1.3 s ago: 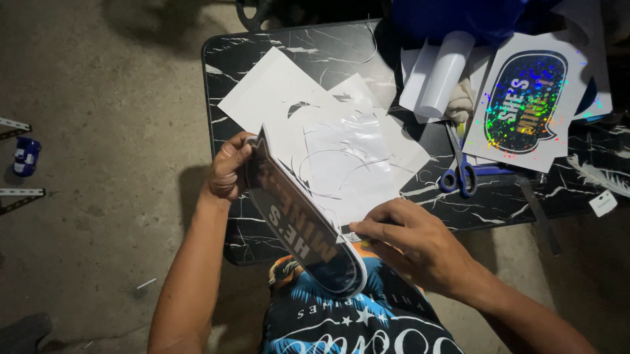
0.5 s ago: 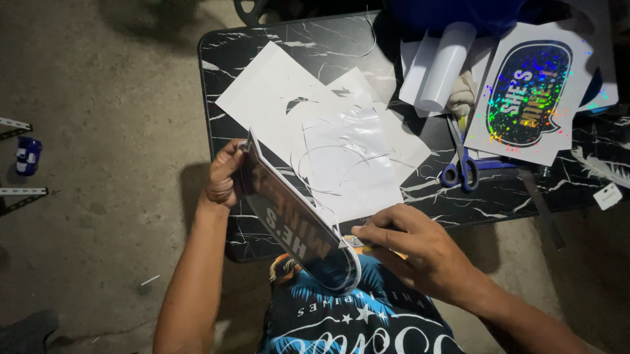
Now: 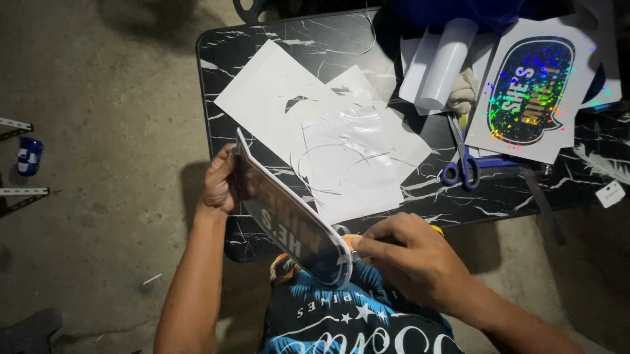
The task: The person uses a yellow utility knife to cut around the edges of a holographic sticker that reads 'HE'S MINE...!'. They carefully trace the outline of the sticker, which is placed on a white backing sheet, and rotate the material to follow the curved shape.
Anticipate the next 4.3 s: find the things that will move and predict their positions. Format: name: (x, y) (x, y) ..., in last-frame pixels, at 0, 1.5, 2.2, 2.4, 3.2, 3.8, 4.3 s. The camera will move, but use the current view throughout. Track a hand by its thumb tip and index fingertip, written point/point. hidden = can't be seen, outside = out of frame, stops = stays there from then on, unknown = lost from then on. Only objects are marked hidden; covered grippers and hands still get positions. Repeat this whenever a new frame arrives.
"HE'S MINE..!" speech-bubble sticker sign: (290, 220) (295, 216) (307, 239) stops
yellow utility knife: (388, 244) (380, 247) (380, 203) (375, 210) (378, 205) stops
left hand: (231, 158)/(238, 151) (229, 170)/(230, 156) (319, 204)/(308, 213) (322, 210)/(311, 213) (326, 215)/(317, 217) stops
right hand: (371, 247)/(366, 228) (351, 250)/(352, 231) (377, 215)/(365, 202) (366, 224)/(347, 209) (368, 235)/(340, 214) (370, 232)/(344, 216) (371, 234)/(347, 220)

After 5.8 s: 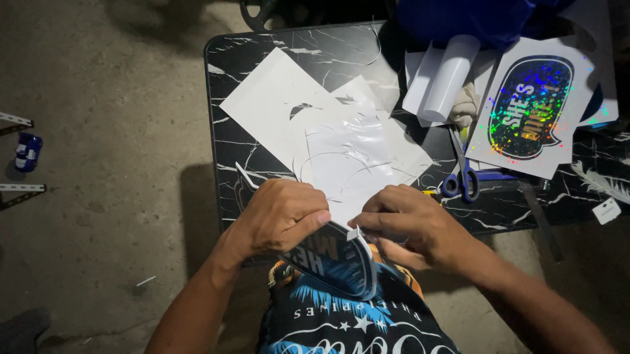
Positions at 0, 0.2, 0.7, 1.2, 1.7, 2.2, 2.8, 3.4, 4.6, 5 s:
"HE'S MINE..!" speech-bubble sticker sign: (314, 245) (311, 245) (312, 245) (311, 244) (310, 244) (310, 244) (309, 246) (314, 249) (315, 262) (316, 262)
left hand: (330, 213)/(316, 220) (322, 211)/(308, 218) (320, 207)/(300, 217) (321, 203)/(301, 217) (321, 206)/(303, 215) (321, 206)/(305, 217) (317, 205)/(299, 215) (329, 210)/(312, 208) (335, 229)/(307, 223) (336, 229)/(309, 227)
right hand: (379, 241)/(356, 226) (380, 252)/(360, 234) (366, 234)/(351, 218) (367, 233)/(348, 217) (369, 234)/(349, 220) (374, 240)/(353, 221) (373, 248)/(354, 227) (380, 227)/(364, 210) (377, 234)/(356, 217) (377, 237)/(360, 219)

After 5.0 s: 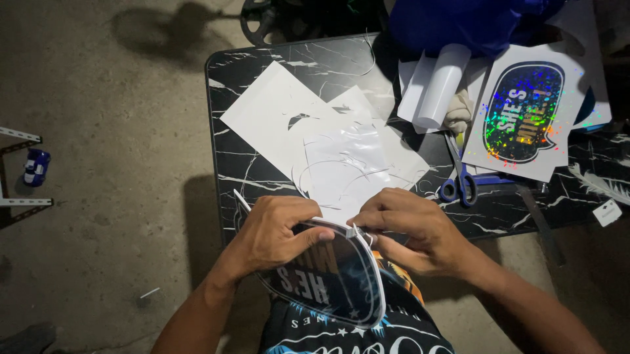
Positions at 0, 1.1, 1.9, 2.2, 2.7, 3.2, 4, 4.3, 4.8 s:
yellow utility knife: (388, 221) (389, 227) (392, 231) (392, 231) (393, 233) (397, 237) (388, 230) (390, 239) (385, 218)
left hand: (333, 234)/(308, 233) (335, 240)/(310, 237) (336, 240)/(312, 236) (335, 239)/(312, 237) (334, 238)/(308, 235) (326, 229)/(308, 228) (324, 234)/(306, 232) (319, 231)/(302, 232) (327, 235)/(319, 227)
right hand: (373, 241)/(355, 223) (377, 247)/(356, 231) (381, 251)/(359, 233) (381, 249)/(359, 233) (381, 250)/(360, 235) (381, 260)/(366, 244) (373, 253)/(355, 235) (374, 261)/(360, 243) (370, 240)/(353, 221)

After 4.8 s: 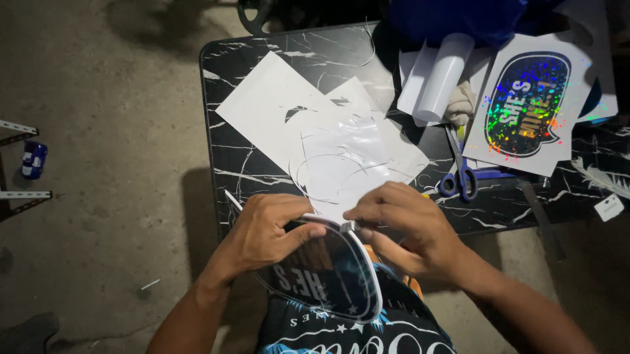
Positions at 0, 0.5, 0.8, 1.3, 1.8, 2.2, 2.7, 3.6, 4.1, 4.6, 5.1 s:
yellow utility knife: (384, 213) (376, 208) (378, 209) (382, 217) (384, 215) (379, 212) (389, 224) (385, 224) (388, 227) (386, 228) (390, 240)
left hand: (325, 231)/(317, 222) (324, 232)/(315, 225) (325, 233)/(314, 228) (327, 235)/(302, 233) (324, 234)/(307, 230) (322, 235)/(306, 233) (321, 234)/(307, 230) (318, 230)/(306, 226) (317, 228)/(305, 228) (317, 232)/(305, 232) (314, 229)/(295, 232)
right hand: (369, 235)/(351, 216) (357, 234)/(341, 216) (360, 234)/(344, 218) (367, 240)/(351, 225) (366, 233)/(351, 217) (362, 238)/(344, 221) (372, 245)/(355, 229) (372, 250)/(352, 231) (372, 251)/(356, 231) (369, 251)/(353, 233) (373, 261)/(360, 243)

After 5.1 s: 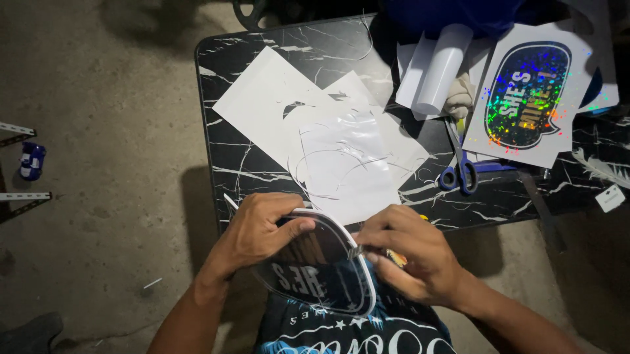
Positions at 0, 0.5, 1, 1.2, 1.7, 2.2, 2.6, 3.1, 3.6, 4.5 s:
yellow utility knife: (388, 235) (382, 223) (385, 229) (384, 237) (380, 223) (383, 232) (383, 241) (387, 247) (388, 250) (391, 257)
left hand: (312, 225)/(294, 228) (316, 226)/(296, 222) (314, 225)/(296, 225) (308, 221)/(296, 227) (311, 222)/(298, 223) (309, 224)/(299, 230) (306, 221)/(295, 226) (304, 219)/(299, 227) stops
right hand: (372, 256)/(358, 238) (366, 248)/(348, 227) (365, 252)/(352, 232) (369, 262)/(355, 241) (363, 248)/(346, 224) (368, 256)/(352, 233) (368, 266)/(354, 245) (367, 267)/(356, 248) (370, 271)/(359, 253) (374, 282)/(362, 264)

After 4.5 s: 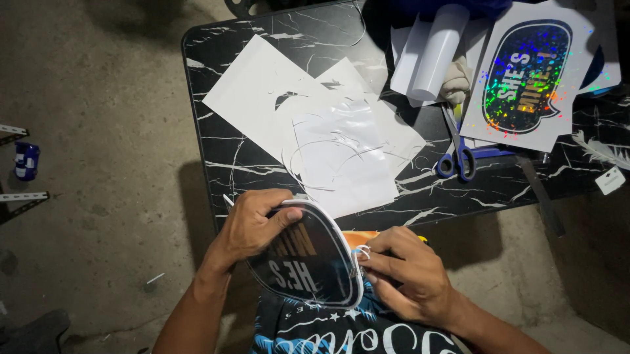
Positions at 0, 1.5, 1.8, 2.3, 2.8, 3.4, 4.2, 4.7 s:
"HE'S MINE..!" speech-bubble sticker sign: (299, 253) (287, 174) (308, 188) (310, 195) (318, 195) (298, 227) (300, 229) (292, 227)
yellow utility knife: (390, 251) (389, 168) (377, 195) (377, 201) (381, 210) (396, 191) (389, 175) (376, 184)
left hand: (298, 213)/(292, 219) (244, 147)/(247, 160) (256, 161)/(271, 172) (262, 161)/(261, 148) (235, 101)/(267, 94) (294, 157)/(307, 144) (290, 164)/(305, 151) (280, 159)/(295, 148)
right hand: (373, 276)/(361, 259) (374, 172)/(377, 154) (360, 204)/(358, 180) (356, 204)/(356, 203) (363, 203)/(361, 202) (385, 193)/(393, 167) (359, 184)/(347, 171) (361, 166)/(361, 159)

